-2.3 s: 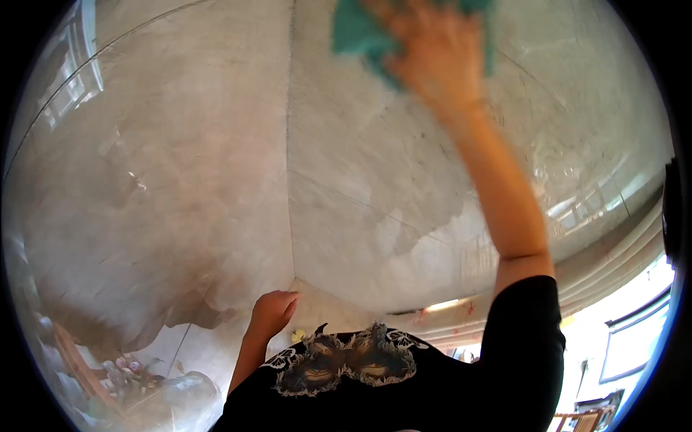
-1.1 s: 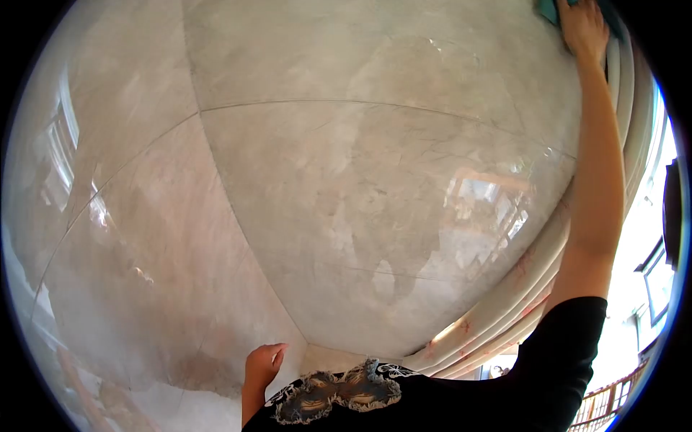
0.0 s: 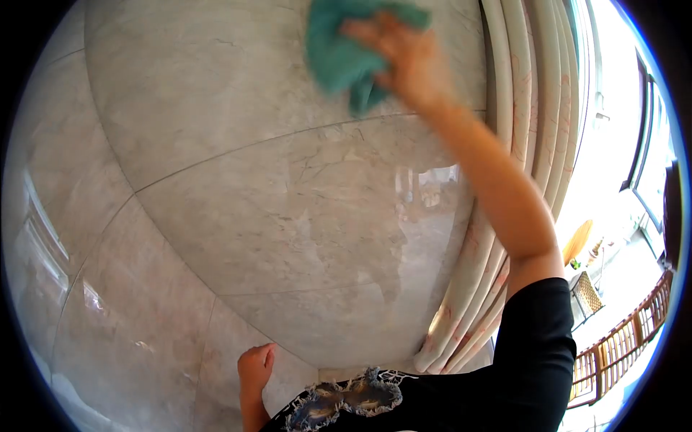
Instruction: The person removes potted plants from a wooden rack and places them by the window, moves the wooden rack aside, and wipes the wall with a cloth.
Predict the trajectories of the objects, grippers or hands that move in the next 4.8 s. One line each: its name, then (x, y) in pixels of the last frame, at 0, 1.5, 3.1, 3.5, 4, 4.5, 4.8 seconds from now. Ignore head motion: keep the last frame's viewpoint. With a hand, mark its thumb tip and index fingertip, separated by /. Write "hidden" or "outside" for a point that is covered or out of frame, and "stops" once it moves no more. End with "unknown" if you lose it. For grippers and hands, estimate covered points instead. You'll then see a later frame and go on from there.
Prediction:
green cleaning cloth: (351, 49) outside hidden (448, 208) (424, 288) (369, 148) (435, 262)
left hand: (271, 353)/(273, 348) (177, 184)/(160, 160) unknown
right hand: (373, 73)/(355, 34) outside unknown

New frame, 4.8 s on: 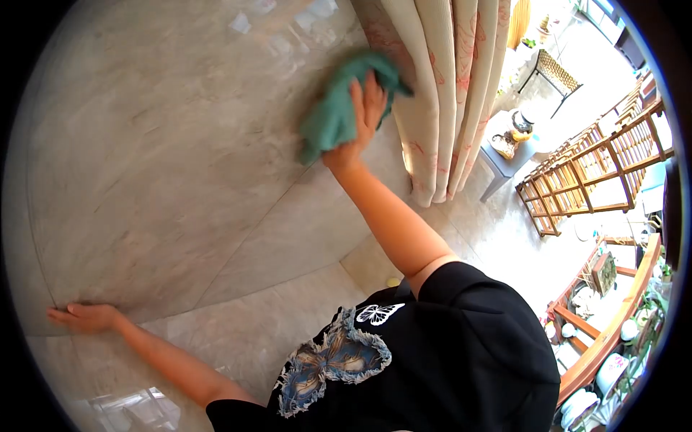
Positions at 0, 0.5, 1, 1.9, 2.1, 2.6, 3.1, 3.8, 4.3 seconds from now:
green cleaning cloth: (348, 105) (388, 163) (337, 232) (141, 11) hidden (205, 265) (234, 245) (118, 291) hidden
left hand: (67, 307)/(49, 306) (66, 305)/(49, 305) (72, 300)/(52, 301) (132, 330)/(113, 328) (218, 332)/(208, 328) (281, 346)/(273, 342) (339, 377)/(333, 373) (434, 414)/(427, 412) outside
right hand: (318, 112)/(345, 80) (377, 161)/(395, 150) (346, 224)/(338, 224) (102, 32)/outside unknown

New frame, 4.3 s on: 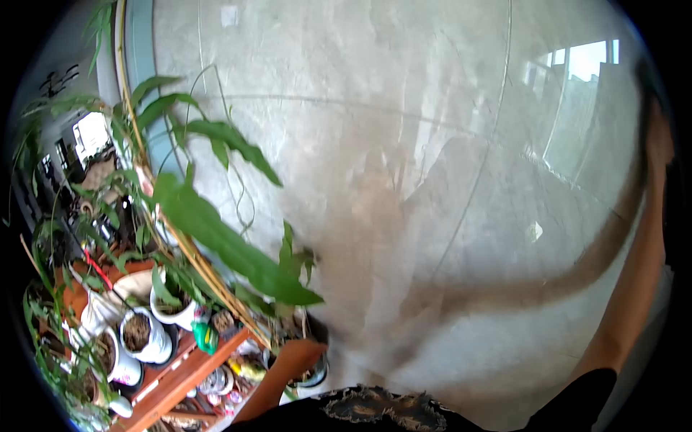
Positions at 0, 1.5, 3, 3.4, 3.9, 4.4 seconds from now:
left hand: (320, 353)/(325, 349) (446, 165)/(423, 127) (438, 172)/(413, 137) stops

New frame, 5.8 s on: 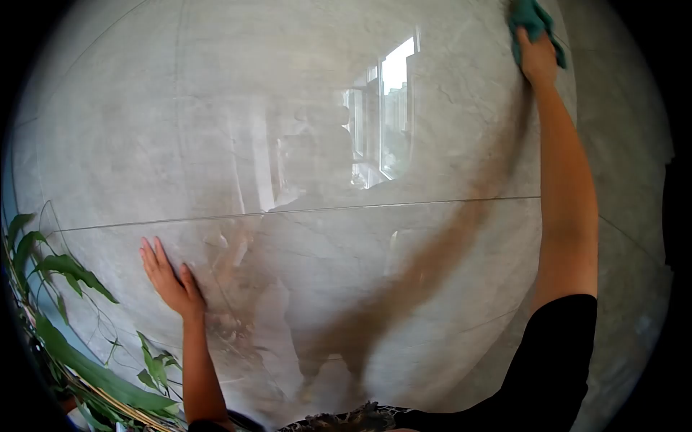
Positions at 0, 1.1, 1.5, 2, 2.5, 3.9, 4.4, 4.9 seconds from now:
green cleaning cloth: (534, 30) (307, 42) (112, 206) (375, 193) (561, 197) (330, 137) (551, 174) (523, 277)
left hand: (182, 262)/(155, 238) (180, 266)/(157, 241) (183, 268)/(162, 246) (183, 264)/(160, 239) (187, 263)/(164, 239) (171, 264)/(147, 245) (156, 260)/(138, 243) (153, 258)/(135, 241)
right hand: (516, 27)/(530, 27) (274, 70)/(302, 19) (113, 232)/(97, 212) (389, 30)/outside (548, 192)/(561, 177) (333, 171)/(320, 129) (537, 178)/(548, 163) (512, 281)/(517, 274)

